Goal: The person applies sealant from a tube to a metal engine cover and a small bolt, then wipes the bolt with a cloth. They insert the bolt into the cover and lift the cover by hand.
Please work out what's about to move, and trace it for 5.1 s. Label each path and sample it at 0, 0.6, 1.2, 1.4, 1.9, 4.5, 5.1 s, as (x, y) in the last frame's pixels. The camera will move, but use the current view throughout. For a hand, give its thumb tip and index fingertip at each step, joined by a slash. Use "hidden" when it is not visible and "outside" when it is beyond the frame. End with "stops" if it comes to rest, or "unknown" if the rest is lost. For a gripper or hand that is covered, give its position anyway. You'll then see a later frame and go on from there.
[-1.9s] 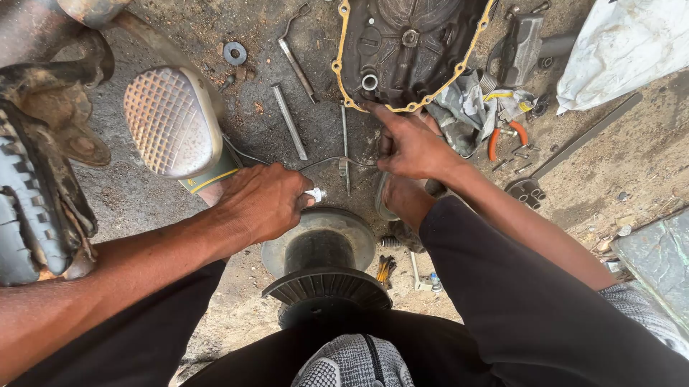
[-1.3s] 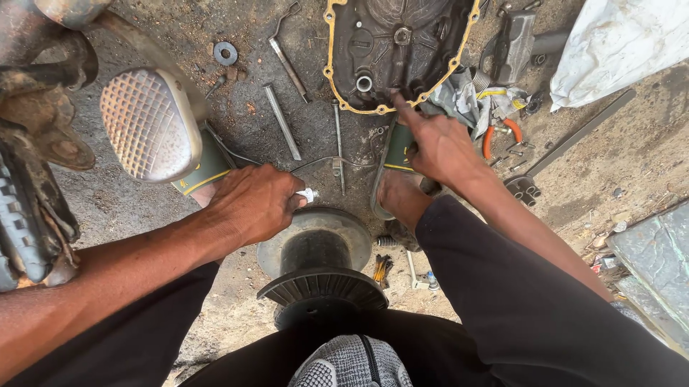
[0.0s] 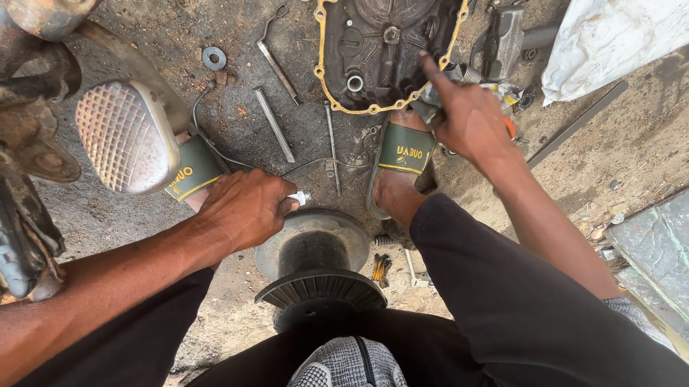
small white tube cap: hidden hidden (466, 77) hidden hidden (495, 12) (482, 19)
right hand: (444, 115)/(426, 54) (494, 84)/(457, 26) (455, 66)/outside (451, 66)/outside (465, 45)/(471, 22) (483, 6)/outside (472, 10)/outside

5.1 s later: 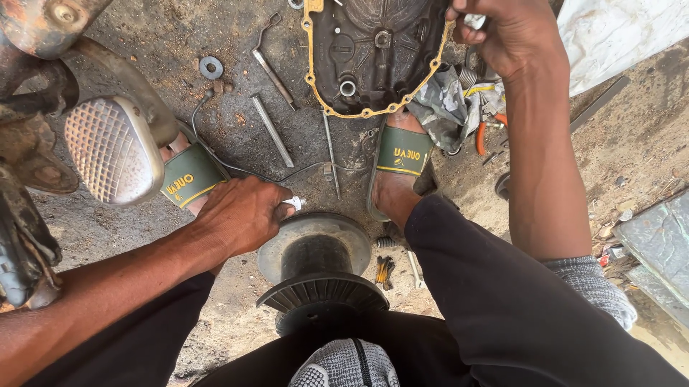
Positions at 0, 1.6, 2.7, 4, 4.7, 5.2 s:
small white sealant tube: (294, 202) (294, 202) (302, 156) (296, 165) stops
small white tube cap: (474, 20) hidden (380, 200) (471, 53) (464, 52) (472, 64)
left hand: (292, 214)/(282, 216) (292, 212)/(280, 217) (304, 167)/(295, 170) (300, 178)/(295, 178) stops
right hand: (463, 12)/(468, 0) (389, 19)/(394, 10) (354, 204)/(306, 133) (457, 40)/(459, 10) (452, 40)/(459, 35) (463, 51)/(467, 3)

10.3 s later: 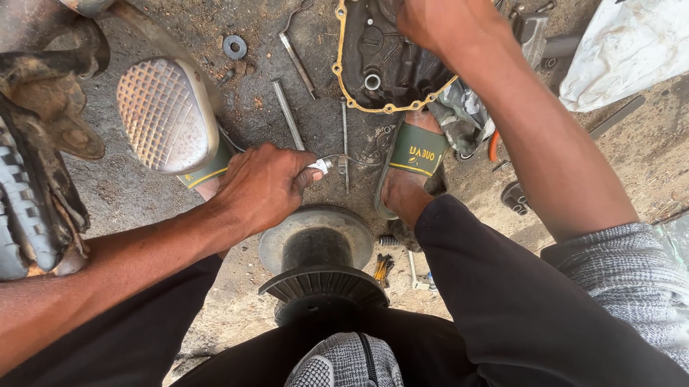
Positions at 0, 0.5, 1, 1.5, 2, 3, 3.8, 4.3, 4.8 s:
small white sealant tube: (319, 166) (319, 164) (325, 150) (327, 145) (323, 151) (323, 139) (316, 144) (316, 150) (315, 154)
small white tube cap: hidden hidden (399, 192) (399, 192) (402, 195) (406, 199) (390, 87) hidden hidden
left hand: (319, 178)/(315, 172) (321, 174)/(312, 176) (326, 162)/(307, 172) (306, 169)/(321, 146) (304, 178)/(327, 144) (316, 149)/(309, 160) (319, 155)/(305, 165) (320, 160)/(307, 167) (320, 165)/(306, 172)

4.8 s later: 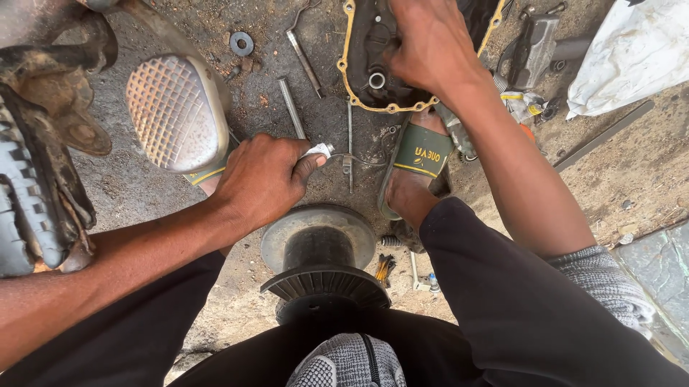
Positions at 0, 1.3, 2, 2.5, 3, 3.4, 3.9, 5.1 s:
small white tube cap: hidden hidden hidden (379, 68) (387, 61) (373, 102) hidden hidden
right hand: (395, 48)/(387, 3) (390, 87)/(346, 17) (384, 74)/(347, 12) (364, 58)/outside (371, 50)/(364, 3) (359, 93)/(346, 31) (377, 103)/(351, 35) (398, 116)/(346, 64)

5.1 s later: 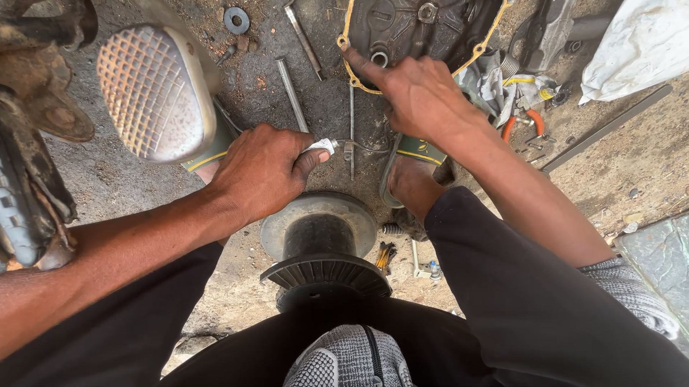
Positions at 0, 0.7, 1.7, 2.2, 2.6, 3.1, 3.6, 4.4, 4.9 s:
right hand: (403, 102)/(349, 45) (422, 145)/(378, 89) (459, 146)/(437, 84) (471, 133)/(470, 61) (490, 110)/(496, 26) (506, 59)/outside (525, 21)/(528, 7) (505, 24)/(512, 16) (514, 6)/outside

